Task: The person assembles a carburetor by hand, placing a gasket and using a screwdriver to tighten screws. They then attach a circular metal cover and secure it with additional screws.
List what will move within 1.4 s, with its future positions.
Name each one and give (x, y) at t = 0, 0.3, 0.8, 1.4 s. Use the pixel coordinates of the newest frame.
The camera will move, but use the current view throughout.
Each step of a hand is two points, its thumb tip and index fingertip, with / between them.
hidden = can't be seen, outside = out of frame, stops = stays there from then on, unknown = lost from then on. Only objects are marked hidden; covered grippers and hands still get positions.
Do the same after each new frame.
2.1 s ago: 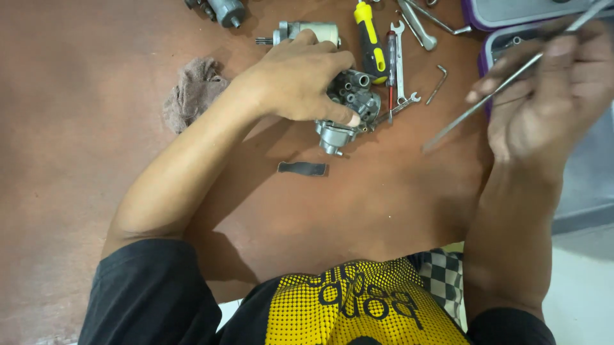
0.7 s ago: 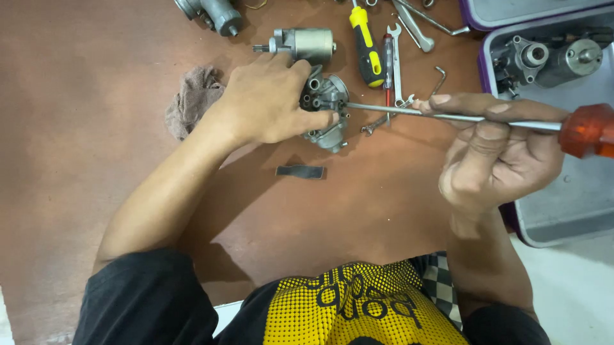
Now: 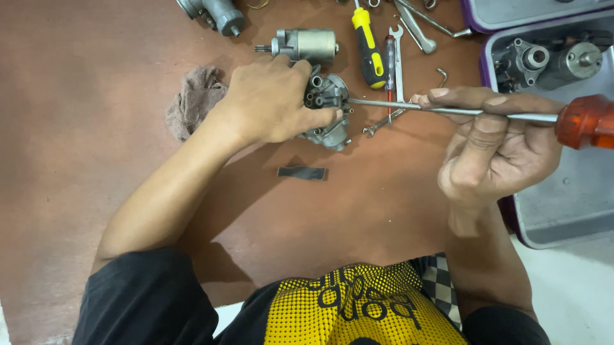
long screwdriver with red and black handle: (523, 117) (518, 117) (513, 86) (500, 53)
right hand: (488, 105)/(502, 99) (478, 108)/(495, 101) (460, 90)/(467, 53) (438, 61)/(459, 51)

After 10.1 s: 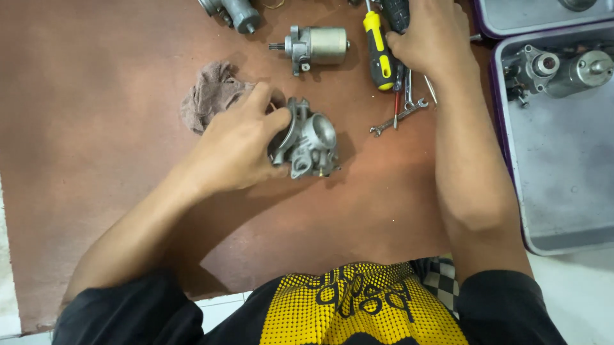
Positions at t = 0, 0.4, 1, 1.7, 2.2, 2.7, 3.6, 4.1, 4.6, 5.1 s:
grey metal carburetor: (305, 142) (295, 154) (297, 149) (297, 151) (297, 153) (298, 152) (312, 143) (334, 127) (338, 120) (335, 115)
small metal screw: hidden hidden hidden hidden hidden hidden outside outside (464, 57) (353, 106)
left hand: (290, 162)/(282, 126) (276, 171)/(266, 154) (282, 169)/(266, 151) (282, 175)/(276, 151) (282, 180)/(268, 158) (283, 178)/(268, 156) (296, 172)/(281, 147) (326, 143)/(317, 111) (333, 130)/(318, 92) (335, 138)/(317, 87)
right hand: (400, 37)/(408, 2) (403, 42)/(408, 10) (475, 17)/(477, 25) (537, 9)/(519, 1) (523, 20)/(507, 5) (526, 24)/(508, 21) outside outside (471, 65)/(477, 48) (359, 109)/(359, 102)

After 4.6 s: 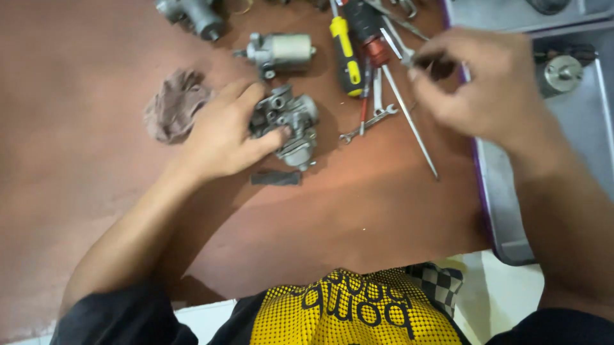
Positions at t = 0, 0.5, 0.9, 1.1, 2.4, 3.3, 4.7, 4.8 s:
long screwdriver with red and black handle: (389, 75) (389, 75) (389, 75) (389, 75) (402, 61) (398, 21) (399, 42) (403, 40)
small metal screw: (408, 60) (295, 111) hidden hidden hidden hidden hidden hidden
left hand: (282, 135)/(267, 95) (287, 143)/(266, 89) (286, 159)/(270, 85) (284, 159)/(270, 85) (255, 160)/(274, 84) (273, 149)/(268, 89) (286, 136)/(268, 77) (291, 138)/(270, 79)
right hand: (416, 68)/(419, 51) (302, 114)/(300, 108) (293, 108)/(295, 101) (293, 107)/(294, 100) (403, 67)/(407, 61) outside (439, 32)/(410, 12) (435, 33)/(414, 4)

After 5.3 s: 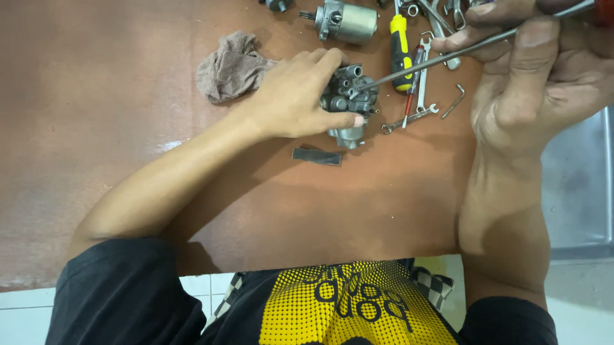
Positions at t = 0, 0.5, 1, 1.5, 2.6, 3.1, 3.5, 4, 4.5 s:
long screwdriver with red and black handle: (518, 33) (522, 35) (528, 36) (523, 35) (553, 61) (519, 54) (426, 37) (396, 86) (387, 92)
small metal screw: hidden hidden hidden hidden (368, 82) (387, 15) (386, 25) hidden hidden
left hand: (355, 122)/(340, 69) (350, 101)/(341, 67) (346, 97)/(341, 68) (348, 94)/(344, 67) (367, 94)/(365, 83) (374, 25)/(382, 30) (378, 21)/(395, 27) outside outside/(353, 5)
right hand: (537, 23)/outside (539, 32)/outside (517, 34)/(533, 11) (507, 30)/(532, 15) outside/(588, 28) (508, 17)/outside (386, 40)/(396, 18) (376, 100)/(375, 73) (375, 97)/(370, 84)

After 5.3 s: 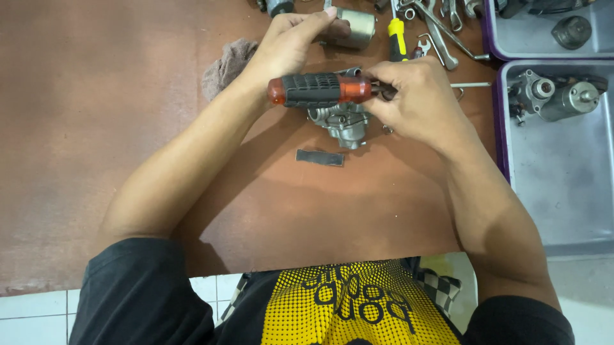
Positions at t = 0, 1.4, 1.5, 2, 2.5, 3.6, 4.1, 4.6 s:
long screwdriver with red and black handle: (382, 89) (435, 61) (483, 46) (520, 74) (526, 62) (520, 61) (516, 50) (513, 53)
left hand: (328, 16)/(346, 29) (359, 72)/(359, 89) (358, 76)/(368, 80) (331, 30)/(363, 52) (350, 58)/(366, 70) (352, 60)/(343, 89) (354, 63)/(353, 91) (355, 67)/(355, 91)
right hand: (367, 98)/(359, 80) (427, 85)/(422, 67) (473, 49)/outside outside/(567, 89) (588, 48)/(518, 74) (479, 48)/(503, 50) (471, 48)/(526, 7) (497, 55)/outside

